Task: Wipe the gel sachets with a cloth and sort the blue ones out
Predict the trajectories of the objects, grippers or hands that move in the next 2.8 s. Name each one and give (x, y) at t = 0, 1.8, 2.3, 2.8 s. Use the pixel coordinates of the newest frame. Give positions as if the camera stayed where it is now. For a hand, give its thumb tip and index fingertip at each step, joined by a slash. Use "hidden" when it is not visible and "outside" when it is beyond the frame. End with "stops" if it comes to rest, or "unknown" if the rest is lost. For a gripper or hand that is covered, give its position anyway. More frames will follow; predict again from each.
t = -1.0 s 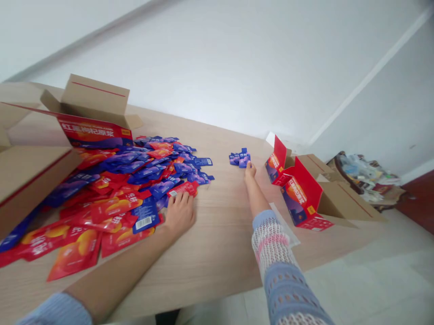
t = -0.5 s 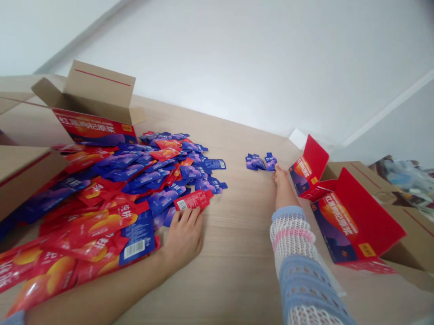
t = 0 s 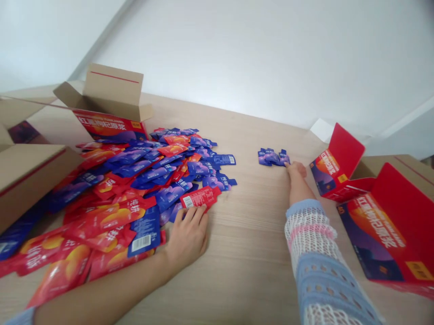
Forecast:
blue gel sachet: (220, 182) (219, 183) (205, 203) (189, 204)
left hand: (204, 230)/(208, 218) (190, 227)/(196, 213) (191, 218)/(196, 204) (194, 224)/(193, 216)
right hand: (286, 164)/(292, 163) (218, 187)/(227, 184) (204, 200)/(198, 204) (197, 219)/(204, 214)

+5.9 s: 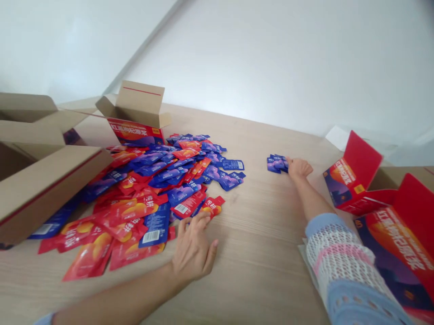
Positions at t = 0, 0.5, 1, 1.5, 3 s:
blue gel sachet: (288, 163) (301, 167) stops
left hand: (212, 240)/(212, 221) (213, 230)/(209, 212) (211, 237)/(217, 219) (182, 199)/(177, 192) (238, 197)/(237, 181)
right hand: (287, 157)/(291, 164) (300, 160)/(296, 162) (284, 170)/(279, 168) (229, 213)/(223, 210) (267, 184)/(269, 188)

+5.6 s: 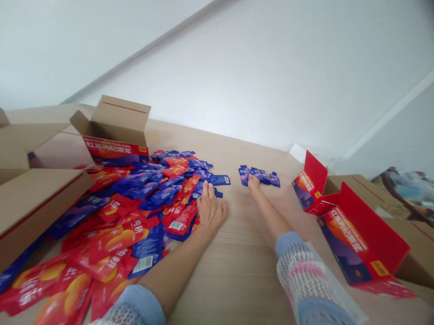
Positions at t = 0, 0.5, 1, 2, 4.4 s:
blue gel sachet: (220, 180) (220, 180) (220, 180) (220, 180) (236, 178)
left hand: (223, 200)/(211, 185) (225, 202)/(217, 187) (226, 200)/(214, 186) (224, 200)/(212, 185) (208, 189)/(203, 186)

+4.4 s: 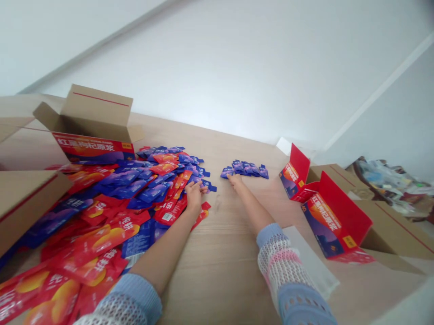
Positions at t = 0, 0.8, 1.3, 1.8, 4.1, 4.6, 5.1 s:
blue gel sachet: (207, 186) (207, 186) (207, 186) (207, 183) (239, 166) stops
left hand: (201, 184)/(195, 181) (202, 184)/(200, 183) (201, 184)/(205, 187) (203, 186)/(206, 186) (206, 183)/(210, 184) (204, 180)/(208, 184) (176, 205)/(174, 203)
right hand: (227, 170)/(229, 173) (225, 168)/(227, 167) (221, 176)/(228, 169) (204, 192)/(208, 183) (238, 164)/(240, 165) (225, 170)/(224, 173) (204, 212)/(205, 206)

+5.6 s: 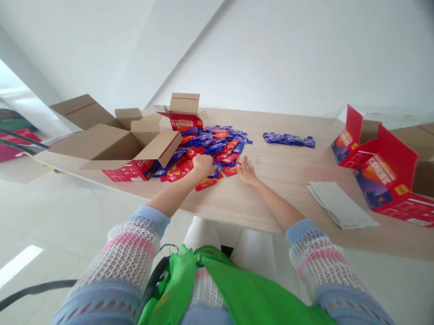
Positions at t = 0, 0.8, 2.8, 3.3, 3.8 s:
blue gel sachet: (213, 170) (222, 143) (306, 138) stops
left hand: (217, 166)/(208, 163) (214, 148)/(211, 145) (249, 173)/(253, 165) (250, 169)/(248, 164) (234, 155)/(232, 153)
right hand: (238, 165)/(243, 157) (246, 161)/(242, 159) (310, 138)/(314, 140) unknown

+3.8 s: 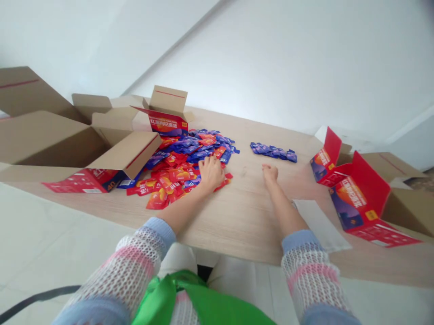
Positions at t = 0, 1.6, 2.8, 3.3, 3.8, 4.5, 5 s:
blue gel sachet: hidden (256, 170) (257, 157) stops
blue gel sachet: hidden (200, 155) (200, 155) (200, 155) (200, 155) (193, 154) (225, 169)
left hand: (221, 168)/(220, 165) (253, 194)/(257, 182) (228, 181)/(230, 176) (233, 178)/(233, 174) (232, 169)/(227, 162) (203, 158)/(205, 155) (229, 177)/(237, 175)

